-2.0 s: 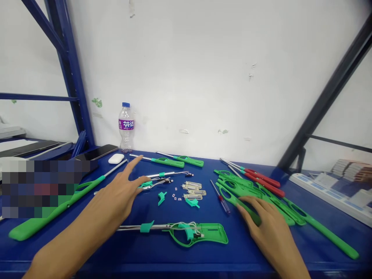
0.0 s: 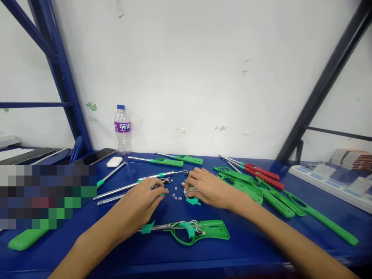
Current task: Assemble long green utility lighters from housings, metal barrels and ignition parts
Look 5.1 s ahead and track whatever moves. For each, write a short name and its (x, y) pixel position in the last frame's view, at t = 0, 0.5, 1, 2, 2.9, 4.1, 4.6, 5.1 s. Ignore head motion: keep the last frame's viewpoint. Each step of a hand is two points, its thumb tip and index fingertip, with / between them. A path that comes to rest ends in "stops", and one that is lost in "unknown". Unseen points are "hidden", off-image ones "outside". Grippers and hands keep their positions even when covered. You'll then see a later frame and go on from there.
open green lighter housing with metal barrel: (188, 229) (188, 229) (188, 229) (188, 229) (188, 229) (201, 225) (198, 224) (200, 227)
clear plastic gas tank: (191, 192) (191, 185) (189, 187) (183, 195) (178, 203) (224, 214) (210, 223) (209, 224)
tiny white plastic ring: (173, 195) (176, 196) (175, 185) (175, 193) (174, 201) hidden hidden hidden
left hand: (161, 195)/(169, 194) (177, 195)/(175, 192) (171, 185)/(174, 188) (169, 195)/(173, 197) (155, 201)/(166, 218) (192, 219)/(200, 226) (188, 219)/(199, 224) (189, 222)/(201, 227)
right hand: (187, 193)/(187, 191) (190, 182)/(189, 182) (182, 192)/(183, 187) (177, 198)/(175, 193) (174, 210)/(179, 212) (216, 208)/(210, 206) (212, 219)/(204, 217) (211, 220)/(203, 216)

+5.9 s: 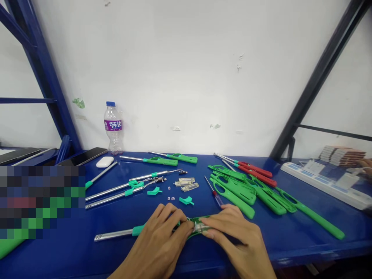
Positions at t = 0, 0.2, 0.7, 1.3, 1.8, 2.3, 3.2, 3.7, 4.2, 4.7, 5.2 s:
open green lighter housing with metal barrel: (194, 228) (193, 228) (191, 232) (191, 232) (186, 231) (184, 231) stops
clear plastic gas tank: (202, 227) (201, 228) (204, 226) (200, 228) (203, 220) (207, 220) (207, 222) stops
left hand: (186, 228)/(194, 229) (184, 229)/(193, 231) (184, 226)/(192, 227) (183, 226)/(191, 231) (176, 224)/(190, 211) (169, 221)/(181, 230) (159, 226)/(175, 232) (159, 227)/(178, 233) (153, 231)/(175, 232) (158, 232)/(178, 233) (161, 227)/(179, 230)
right hand: (204, 230)/(200, 227) (203, 230)/(199, 226) (207, 225)/(201, 223) (207, 229)/(199, 227) (207, 220)/(200, 218) (206, 219)/(201, 216) (204, 221)/(200, 225) (203, 220)/(199, 223) (204, 220)/(200, 219) (203, 220)/(198, 218) (202, 221)/(198, 223)

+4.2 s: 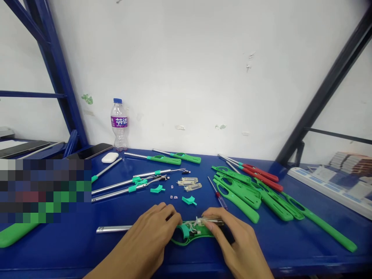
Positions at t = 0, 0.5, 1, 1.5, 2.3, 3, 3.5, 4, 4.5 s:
clear plastic gas tank: (210, 222) (208, 220) (208, 222) (206, 223) (206, 223) (208, 225) (206, 226) (204, 228) (201, 231)
left hand: (155, 228)/(177, 230) (160, 229)/(179, 231) (163, 224)/(181, 229) (153, 223)/(172, 226) unknown
right hand: (207, 220)/(203, 219) (206, 220)/(200, 218) (205, 221)/(200, 223) (205, 220)/(199, 225) (206, 221)/(201, 225) (208, 223)/(202, 226) (210, 220)/(200, 222) (209, 221)/(197, 225) (207, 227)/(193, 228)

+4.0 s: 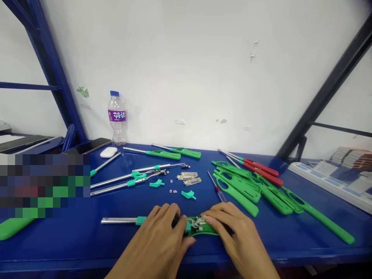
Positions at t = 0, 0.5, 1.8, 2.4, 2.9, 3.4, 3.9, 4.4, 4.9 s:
open green lighter housing with metal barrel: (191, 227) (189, 228) (174, 214) (172, 212) stops
clear plastic gas tank: (203, 222) (200, 224) (189, 209) stops
left hand: (180, 234)/(187, 229) (177, 233)/(188, 230) (159, 217)/(175, 209) (157, 215)/(171, 210) (162, 216)/(171, 211) (161, 214)/(170, 205) (161, 216)/(168, 204) (161, 215)/(170, 209) (162, 216)/(170, 209)
right hand: (208, 215)/(196, 218) (206, 220)/(192, 221) (196, 178)/(195, 182) (178, 185)/(178, 192) (194, 177)/(190, 178) (189, 180)/(187, 181) (184, 186)/(181, 184) (177, 212)/(176, 213) (177, 213)/(173, 212)

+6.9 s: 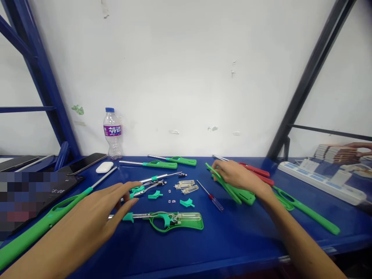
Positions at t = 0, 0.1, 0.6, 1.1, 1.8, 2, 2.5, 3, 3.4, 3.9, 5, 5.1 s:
green housing half shell: (225, 185) (222, 188) (208, 228) (183, 195) (234, 168) (231, 181) (217, 191) stops
green housing half shell: hidden hidden hidden hidden (237, 189) (237, 189) (235, 193) (248, 181) (239, 194) (220, 204) (232, 182) (232, 181)
left hand: (139, 195)/(141, 187) (140, 195)/(142, 185) (176, 212)/(183, 198) (155, 192)/(152, 196) (151, 193)/(150, 190) (148, 190)/(146, 188) (144, 192)/(140, 192) unknown
right hand: (208, 173)/(211, 174) (205, 169)/(209, 175) (186, 211)/(186, 219) (188, 180)/(189, 213) (217, 162)/(226, 172) (223, 171)/(228, 173) (218, 180)/(218, 176) (215, 163)/(210, 168) (211, 183)/(206, 182) (197, 197)/(194, 201) unknown

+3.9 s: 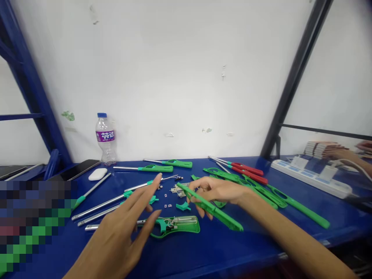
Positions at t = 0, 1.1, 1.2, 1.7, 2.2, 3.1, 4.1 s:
green housing half shell: (211, 208) (225, 184) (225, 183) (223, 192) (223, 192) (223, 192) hidden
green housing half shell: hidden hidden hidden (233, 184) (226, 179) (200, 194) (176, 204)
left hand: (158, 210)/(161, 178) (143, 208)/(145, 202) (142, 208)/(143, 203) (137, 213)/(139, 203) (141, 216)/(144, 204) (166, 212)/(171, 185) (146, 208)/(152, 205)

